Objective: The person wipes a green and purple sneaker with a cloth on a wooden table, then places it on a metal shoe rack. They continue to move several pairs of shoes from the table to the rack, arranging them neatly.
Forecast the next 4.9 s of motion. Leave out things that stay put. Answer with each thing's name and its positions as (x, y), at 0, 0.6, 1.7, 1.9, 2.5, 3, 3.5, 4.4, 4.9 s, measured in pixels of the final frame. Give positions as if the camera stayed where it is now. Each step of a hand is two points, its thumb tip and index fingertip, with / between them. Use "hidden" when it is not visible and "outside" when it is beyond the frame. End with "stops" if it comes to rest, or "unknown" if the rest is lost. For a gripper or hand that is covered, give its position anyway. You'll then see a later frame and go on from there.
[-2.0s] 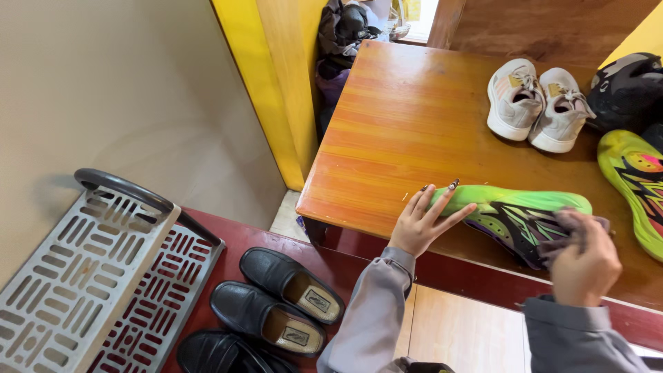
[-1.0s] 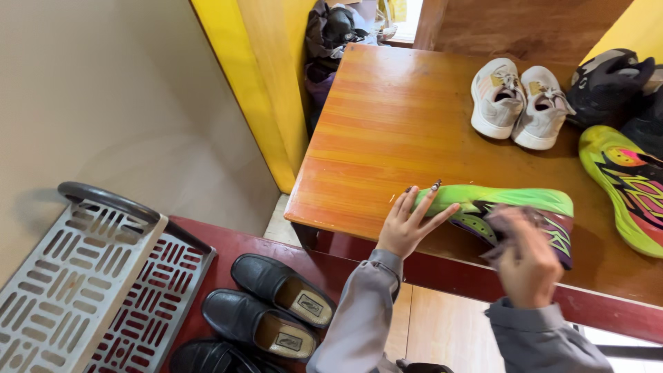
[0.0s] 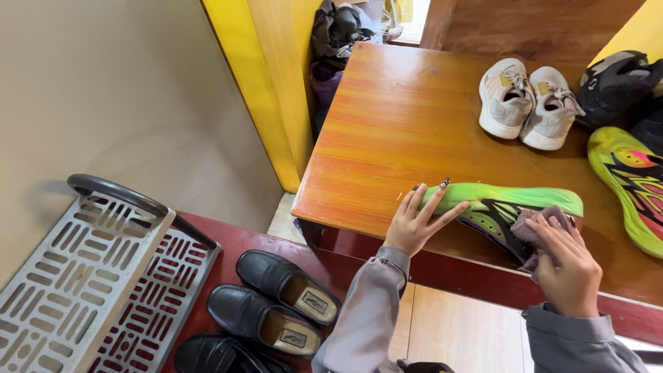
green and purple sneaker: (502, 216) (503, 215) (504, 210) (501, 211) (498, 211) (496, 199) (495, 195) (499, 199) (500, 201)
mauve cleaning cloth: (541, 228) (546, 228) (544, 190) (528, 193) (519, 187) (511, 172) (507, 169) (521, 178) (531, 183)
left hand: (433, 206)/(466, 203) (434, 207)/(468, 204) (437, 206)/(468, 197) (439, 205)/(467, 198) (436, 205)/(464, 199) (449, 212)/(463, 181) (445, 210)/(464, 173) (449, 208)/(472, 181) (450, 203)/(473, 181)
right hand: (551, 247)/(539, 226) (563, 249)/(542, 224) (548, 200)/(536, 177) (536, 205)/(524, 181) (520, 197)/(510, 175) (511, 176)/(501, 162) (509, 175)/(497, 161) (536, 174)/(520, 172) (550, 178)/(528, 179)

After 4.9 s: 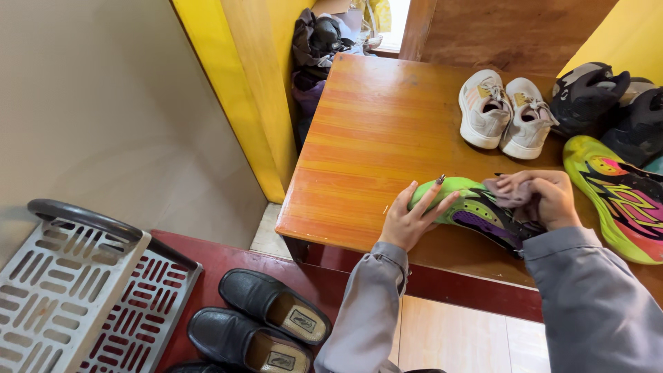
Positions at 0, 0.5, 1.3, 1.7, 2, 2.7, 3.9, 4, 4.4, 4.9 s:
green and purple sneaker: (484, 212) (485, 214) (489, 200) (469, 186) (468, 175) (465, 174) stops
mauve cleaning cloth: (512, 193) (509, 193) (523, 163) (510, 165) (468, 206) (473, 191) (485, 190) (478, 198) (496, 188) (500, 184)
left hand: (434, 214)/(457, 194) (430, 204)/(457, 195) (449, 231)/(444, 185) (442, 229)/(409, 180) (441, 225)/(399, 178) (438, 225)/(400, 184) stops
right hand: (530, 188)/(510, 189) (523, 193)/(505, 185) (501, 165)/(496, 157) (506, 183)/(511, 169) (465, 226)/(460, 209) (462, 210)/(461, 187) (472, 216)/(461, 193) (467, 223)/(453, 203) (484, 214)/(471, 185) (490, 206)/(489, 176)

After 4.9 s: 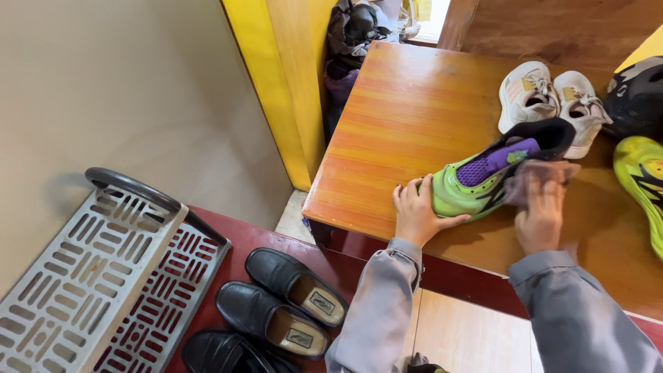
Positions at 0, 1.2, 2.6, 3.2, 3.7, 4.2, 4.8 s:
green and purple sneaker: (497, 169) (493, 172) (481, 169) stops
mauve cleaning cloth: (539, 181) (515, 193) (511, 196) (514, 198) (521, 195) (531, 184) (518, 192)
left hand: (468, 218)/(428, 175) (457, 216)/(423, 178) (449, 217)/(418, 176) stops
right hand: (525, 204)/(527, 173) (505, 218)/(497, 186) (498, 219)/(499, 187) (502, 218)/(508, 185) (512, 210)/(535, 180) (520, 207)/(541, 177) (509, 213)/(515, 181)

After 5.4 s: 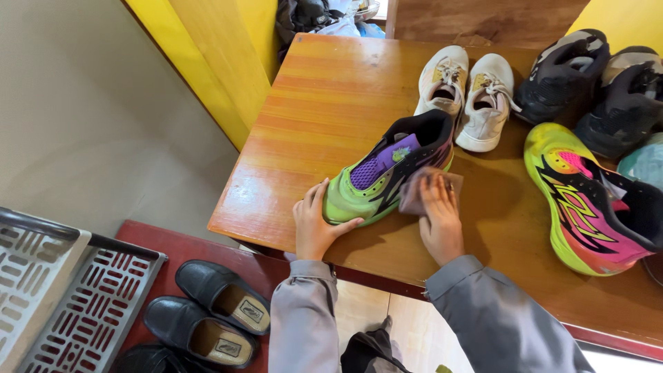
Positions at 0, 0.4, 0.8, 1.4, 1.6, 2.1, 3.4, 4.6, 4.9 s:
mauve cleaning cloth: (429, 191) (432, 190) (433, 188) (437, 192) (414, 202) (411, 199) (436, 172) (437, 170) (401, 188)
right hand: (424, 214)/(422, 180) (424, 212)/(422, 178) (426, 208)/(425, 178) (429, 213)/(424, 181) (412, 224)/(395, 197) (405, 219)/(390, 192) (424, 195)/(411, 168) (429, 195)/(417, 165) (404, 214)/(382, 192)

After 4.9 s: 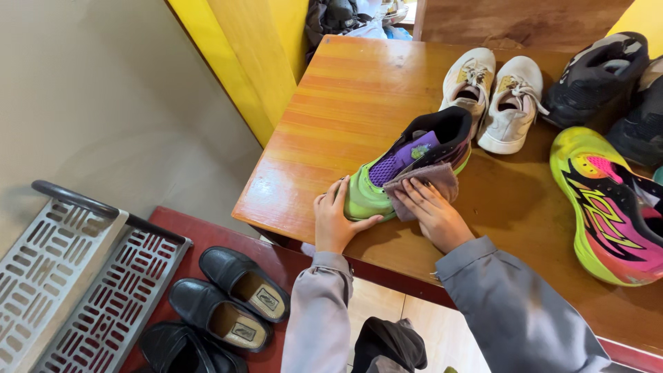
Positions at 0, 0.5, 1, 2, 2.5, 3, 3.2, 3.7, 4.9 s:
mauve cleaning cloth: (421, 188) (458, 172) (459, 172) (455, 170) (430, 184) (438, 167) (412, 185) (412, 182) (439, 164)
right hand: (423, 213)/(402, 190) (452, 197)/(446, 164) (444, 194)/(443, 163) (437, 197)/(430, 168) (420, 211)/(408, 182) (416, 186)/(411, 161) (402, 205)/(388, 186) (406, 204)/(387, 182) (426, 187)/(413, 160)

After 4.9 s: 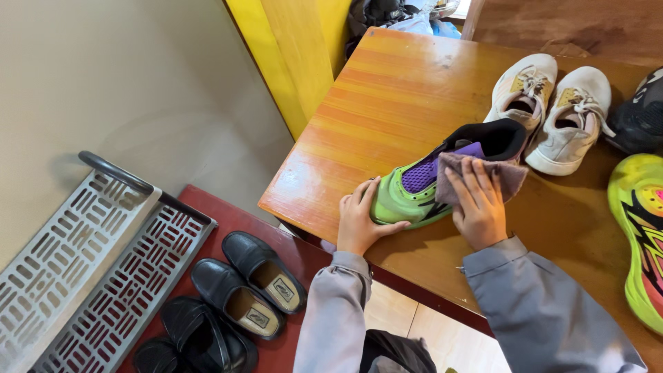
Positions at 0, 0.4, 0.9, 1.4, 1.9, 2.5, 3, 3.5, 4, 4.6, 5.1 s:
mauve cleaning cloth: (478, 177) (442, 195) (453, 190) (480, 175) (462, 183) (444, 196) (425, 208) (413, 221) (415, 221) (423, 215) (411, 222)
left hand: (408, 223)/(377, 178) (406, 225)/(376, 178) (406, 226)/(375, 180) (406, 225)/(375, 179) (404, 225)/(374, 180) (385, 227)/(376, 197) (388, 241)/(376, 211) (387, 232)/(380, 205) stops
right hand: (460, 200)/(449, 170) (435, 220)/(418, 195) (445, 214)/(425, 186) (466, 196)/(455, 166) (449, 207)/(434, 180) (432, 221)/(421, 196) (416, 236)/(402, 209) (409, 244)/(393, 225) (410, 244)/(397, 227) (416, 242)/(403, 218) (408, 251)/(394, 228)

